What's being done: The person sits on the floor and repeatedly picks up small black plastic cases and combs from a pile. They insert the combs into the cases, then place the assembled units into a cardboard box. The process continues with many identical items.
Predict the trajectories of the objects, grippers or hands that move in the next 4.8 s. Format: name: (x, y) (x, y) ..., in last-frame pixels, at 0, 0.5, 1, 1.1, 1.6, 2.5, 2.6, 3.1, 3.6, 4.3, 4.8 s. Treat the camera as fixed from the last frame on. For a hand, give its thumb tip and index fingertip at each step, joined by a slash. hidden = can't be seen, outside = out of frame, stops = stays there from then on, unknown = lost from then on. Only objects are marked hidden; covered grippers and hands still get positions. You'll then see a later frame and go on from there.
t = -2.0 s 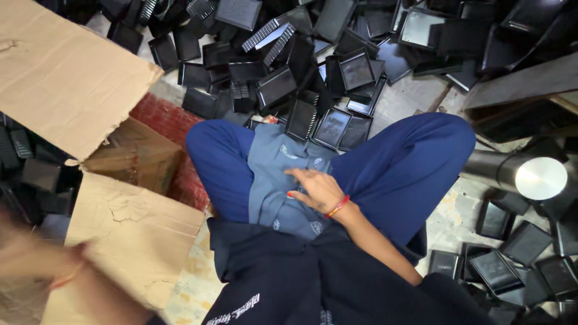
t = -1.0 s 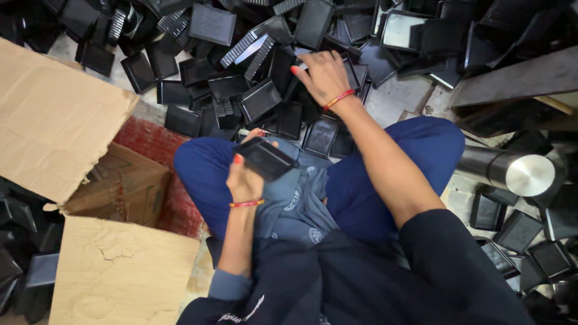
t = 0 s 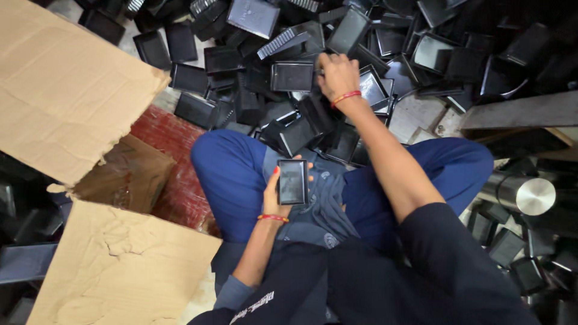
black plastic case half: (293, 181) (296, 181) (302, 179) (302, 177) (292, 163) (303, 160) (306, 159) (315, 152) (314, 165) hidden hidden
black plastic case lid: hidden hidden hidden hidden (305, 154) (311, 154) (310, 155) (317, 149) (315, 161) hidden hidden
left hand: (277, 167)/(299, 157) (281, 166)/(302, 155) (288, 163)/(309, 154) (284, 161)/(306, 151) (285, 153)/(290, 135) (297, 145)/(294, 123) (302, 145)/(294, 122) (334, 162)/(308, 124) (309, 174)/(299, 155) unknown
right hand: (320, 78)/(323, 66) (326, 56)/(331, 43) (334, 51)/(342, 43) (346, 76)/(353, 71) (306, 172)/(310, 163) (311, 163)/(306, 125) (313, 164)/(308, 124) (319, 161)/(317, 122) (321, 161)/(318, 150) (314, 192)/(309, 176) (308, 193)/(306, 174)

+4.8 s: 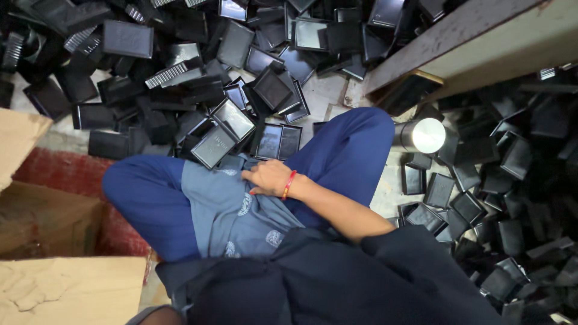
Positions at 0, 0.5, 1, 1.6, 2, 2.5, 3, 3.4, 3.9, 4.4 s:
black ribbed plastic case half: (170, 75) (170, 75) (181, 72) (196, 116) (219, 120) (256, 133) (16, 173) hidden hidden hidden
black plastic case lid: hidden hidden (272, 40) (247, 96) (237, 118) (259, 129) (17, 166) hidden hidden hidden
black ribbed plastic case half: hidden hidden hidden hidden (189, 86) (189, 86) (189, 86) (189, 86) (188, 76) (195, 105)
black plastic case lid: hidden hidden hidden hidden hidden hidden hidden hidden (231, 116) (216, 117)
left hand: outside/(163, 272) outside (179, 82)/(162, 62) (176, 119)/(191, 103) (220, 121)/(212, 105) (261, 149)/(244, 124) (31, 202)/(27, 195) (135, 152)/(126, 136) (183, 81)/(175, 66) (195, 105)/(196, 94)
right hand: (253, 194)/(246, 176) (251, 109)/(251, 98) (261, 71)/(264, 56) (255, 77)/(240, 71) (234, 109)/(225, 90) (247, 118)/(260, 108) (243, 94)/(245, 94) (239, 121)/(244, 107) (233, 97)/(235, 77) (221, 119)/(215, 98)

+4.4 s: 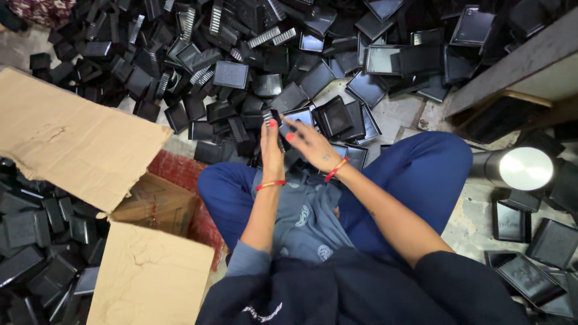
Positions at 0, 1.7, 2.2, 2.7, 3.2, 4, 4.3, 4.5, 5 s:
black ribbed plastic case half: hidden (298, 137) (290, 167) (267, 171) (286, 172) (286, 160) (292, 160) (290, 153) (301, 174)
black plastic case lid: (316, 79) (316, 79) (316, 79) (315, 80) (295, 154) (296, 156) (303, 156) (296, 149) (305, 171)
left hand: (271, 124)/(275, 115) (57, 214)/(52, 193) (279, 158)/(286, 147) (244, 166)/(270, 153) (270, 162)/(287, 152) (277, 156)/(286, 146) (282, 148)/(292, 139) (288, 154)/(287, 138) (301, 184)/(294, 164)
right hand: (291, 137)/(289, 119) (301, 136)/(310, 125) (285, 163)/(283, 143) (315, 86)/(314, 79) (291, 161)/(294, 130) (301, 155)/(296, 132) (305, 145)/(298, 124) (296, 156)/(294, 133) (298, 149)/(313, 147)

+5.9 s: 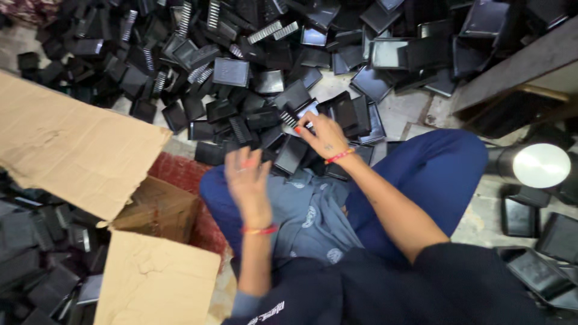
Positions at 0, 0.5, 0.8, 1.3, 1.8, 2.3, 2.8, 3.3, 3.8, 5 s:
black ribbed plastic case half: (291, 117) (250, 184) (266, 184) (273, 178) (285, 165) (306, 175) (75, 222) hidden hidden hidden
black plastic case lid: hidden hidden hidden (321, 71) (291, 162) (309, 171) (77, 218) hidden hidden hidden
black ribbed plastic case half: hidden hidden hidden hidden hidden hidden hidden (331, 117) (318, 120) (289, 176)
left hand: (237, 169)/(227, 154) (223, 182)/(247, 161) (241, 177)/(266, 160) (249, 173)/(268, 154) (272, 154)/(279, 136) (319, 185)/(305, 169) (88, 234)/(85, 216) (293, 169)/(269, 141) (315, 174)/(285, 141) (272, 164)/(284, 150)
right hand: (300, 135)/(303, 131) (307, 91)/(298, 84) (322, 92)/(308, 78) (320, 93)/(322, 60) (289, 161)/(283, 130) (301, 168)/(315, 154) (319, 132)/(330, 125) (328, 131)/(335, 127) (317, 141)/(322, 138) (298, 158)/(292, 143)

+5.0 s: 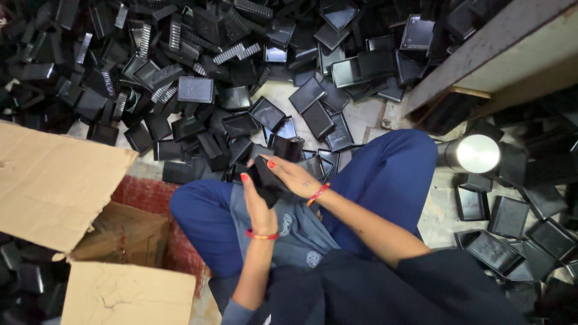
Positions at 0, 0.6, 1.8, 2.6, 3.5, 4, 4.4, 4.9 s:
black ribbed plastic case half: (262, 187) (247, 180) (280, 185) hidden hidden hidden hidden hidden
black plastic case lid: (270, 172) (271, 168) (284, 182) hidden hidden hidden hidden hidden
black plastic case half: (318, 120) (318, 120) (318, 120) (314, 119) (277, 160) (260, 175) stops
black plastic case lid: (306, 95) (306, 95) (306, 95) (306, 95) (306, 95) (301, 102) (268, 160) (265, 167)
left hand: (244, 177)/(255, 162) (231, 172)/(236, 158) (288, 194)/(279, 180) unknown
right hand: (269, 168)/(263, 155) (270, 162)/(262, 150) (272, 170)/(292, 164) (305, 130)/(314, 95) (262, 139)/(244, 130) (296, 102)/(283, 88) (256, 158)/(250, 131) (262, 164)/(252, 140)

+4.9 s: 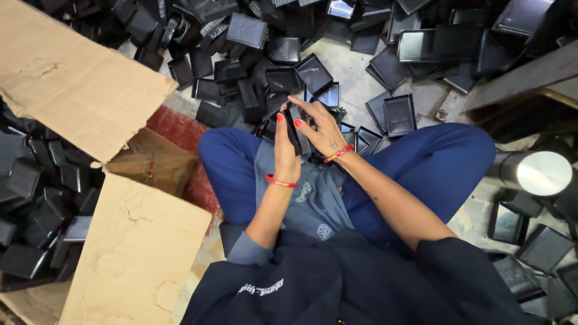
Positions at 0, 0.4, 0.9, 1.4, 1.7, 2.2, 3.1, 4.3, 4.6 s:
black plastic case half: (290, 133) (298, 128) (305, 150) hidden hidden hidden hidden hidden hidden
black plastic case lid: (299, 129) (304, 125) (309, 148) hidden hidden hidden hidden hidden hidden
black ribbed plastic case half: hidden hidden (292, 123) (292, 123) (290, 134) (277, 124) (281, 148) (289, 139) (307, 152)
black plastic case lid: hidden hidden hidden hidden hidden hidden (307, 129) (300, 137) (310, 151)
left hand: (280, 118)/(287, 104) (293, 119)/(291, 101) (307, 156)/(304, 145) outside (270, 142)/(262, 120) (257, 132)/(254, 119) (256, 131)/(280, 124) (287, 137)/(295, 126) (312, 165)/(309, 149)
right hand: (296, 126)/(292, 98) (298, 123)/(294, 99) (296, 122)/(309, 127) (315, 116)/(315, 101) (302, 137)/(282, 114) (283, 133)/(282, 107) (314, 111)/(312, 100) (292, 135)/(291, 116) (301, 137)/(316, 133)

